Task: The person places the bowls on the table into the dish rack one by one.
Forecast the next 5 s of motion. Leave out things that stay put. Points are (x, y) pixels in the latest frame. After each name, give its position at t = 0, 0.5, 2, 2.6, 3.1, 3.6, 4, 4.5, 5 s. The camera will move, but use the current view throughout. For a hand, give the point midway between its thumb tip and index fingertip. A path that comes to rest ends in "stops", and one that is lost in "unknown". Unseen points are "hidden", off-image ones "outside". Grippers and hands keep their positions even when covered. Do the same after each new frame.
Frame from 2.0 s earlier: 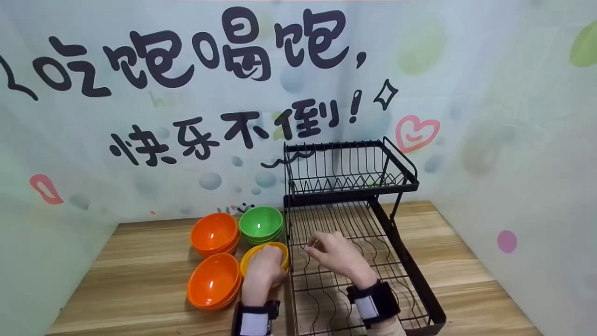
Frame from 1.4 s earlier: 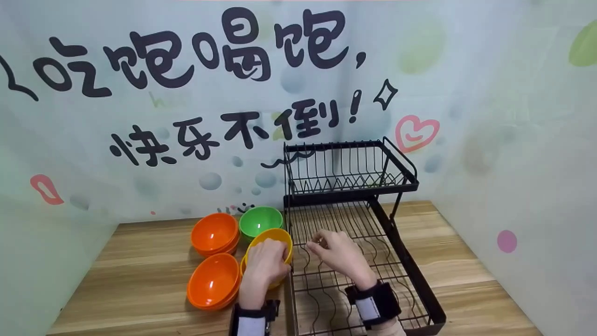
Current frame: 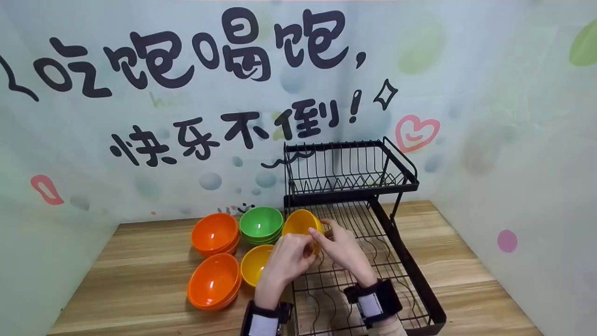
yellow plastic bowl: (302, 230) (309, 227) (319, 234) (318, 241) (315, 246) stops
left hand: (311, 245) (314, 244) (290, 254) stops
right hand: (313, 218) (318, 217) (319, 221) (317, 230) (314, 234) (315, 235) (316, 229) stops

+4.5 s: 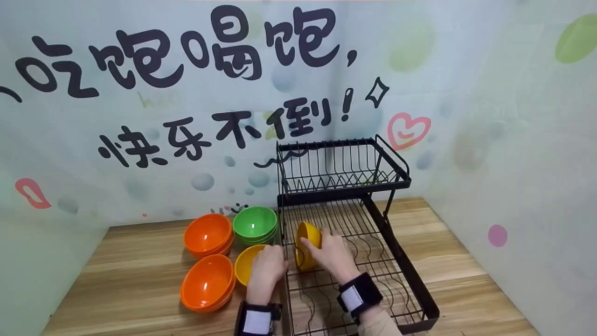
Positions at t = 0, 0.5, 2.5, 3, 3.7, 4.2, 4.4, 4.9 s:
yellow plastic bowl: (253, 265) (253, 265) (254, 267) (257, 254) (288, 228) (303, 222) (308, 221) (320, 220)
left hand: (282, 254) (282, 254) (269, 268) (268, 260) (283, 248) (294, 239) (297, 233) (286, 230)
right hand: (310, 227) (309, 227) (307, 229) (306, 225) (311, 210) (319, 207) (326, 203) (337, 200)

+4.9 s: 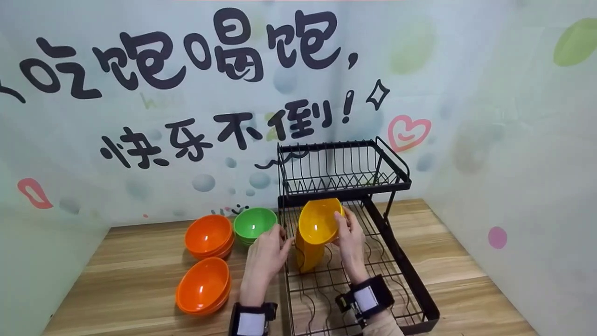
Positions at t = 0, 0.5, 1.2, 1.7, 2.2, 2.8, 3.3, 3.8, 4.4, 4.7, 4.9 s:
yellow plastic bowl: (321, 221) (332, 219) (332, 221) (328, 232) (325, 237) stops
left hand: (287, 231) (282, 248) (283, 252) (283, 253) (283, 253) (283, 254) (283, 255) (283, 255) (271, 228) (264, 228) (260, 229)
right hand: (338, 202) (340, 201) (332, 207) (326, 216) (325, 219) (326, 222) (326, 223) (322, 221) (312, 222) (305, 226) (299, 234)

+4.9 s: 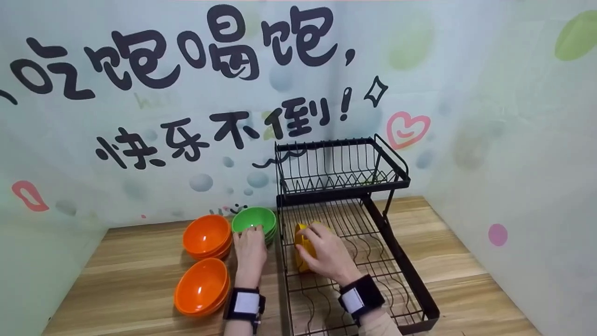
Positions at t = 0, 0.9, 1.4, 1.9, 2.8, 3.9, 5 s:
green plastic bowl: (254, 222) (255, 225) (255, 223) (254, 224) (264, 231) (301, 228) (316, 225)
left hand: (258, 229) (255, 233) (251, 234) (248, 236) (254, 240) (283, 243) (279, 221)
right hand: (297, 233) (284, 250) (293, 230) (306, 218) (309, 215) (319, 213) (335, 206)

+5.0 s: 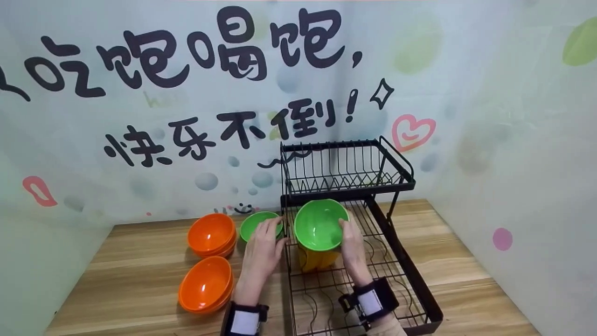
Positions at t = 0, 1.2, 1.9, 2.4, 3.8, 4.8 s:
green plastic bowl: (321, 225) (357, 220) (352, 229) (346, 236) (339, 243) (340, 244)
left hand: (283, 221) (269, 245) stops
right hand: (339, 207) (368, 201) (353, 206) (344, 212) (337, 219) (340, 217)

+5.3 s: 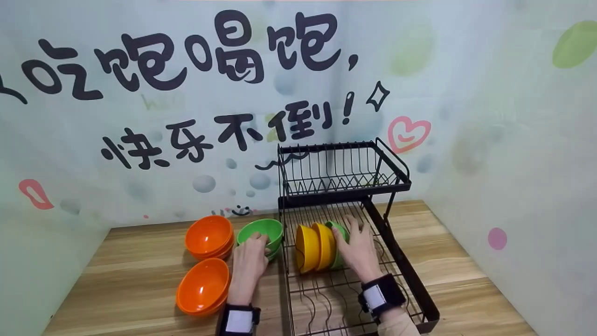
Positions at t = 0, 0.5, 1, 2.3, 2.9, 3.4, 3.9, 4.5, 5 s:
green plastic bowl: (260, 235) (260, 230) (265, 230) (298, 227) (312, 225) (324, 227) (335, 224) (350, 221) (360, 220)
left hand: (264, 241) (265, 237) (270, 238) (294, 241) (303, 242) (315, 243) (319, 239) (279, 234) (269, 247)
right hand: (340, 214) (342, 211) (343, 211) (346, 207) (342, 208) (342, 210) (355, 205) (370, 204) (378, 204)

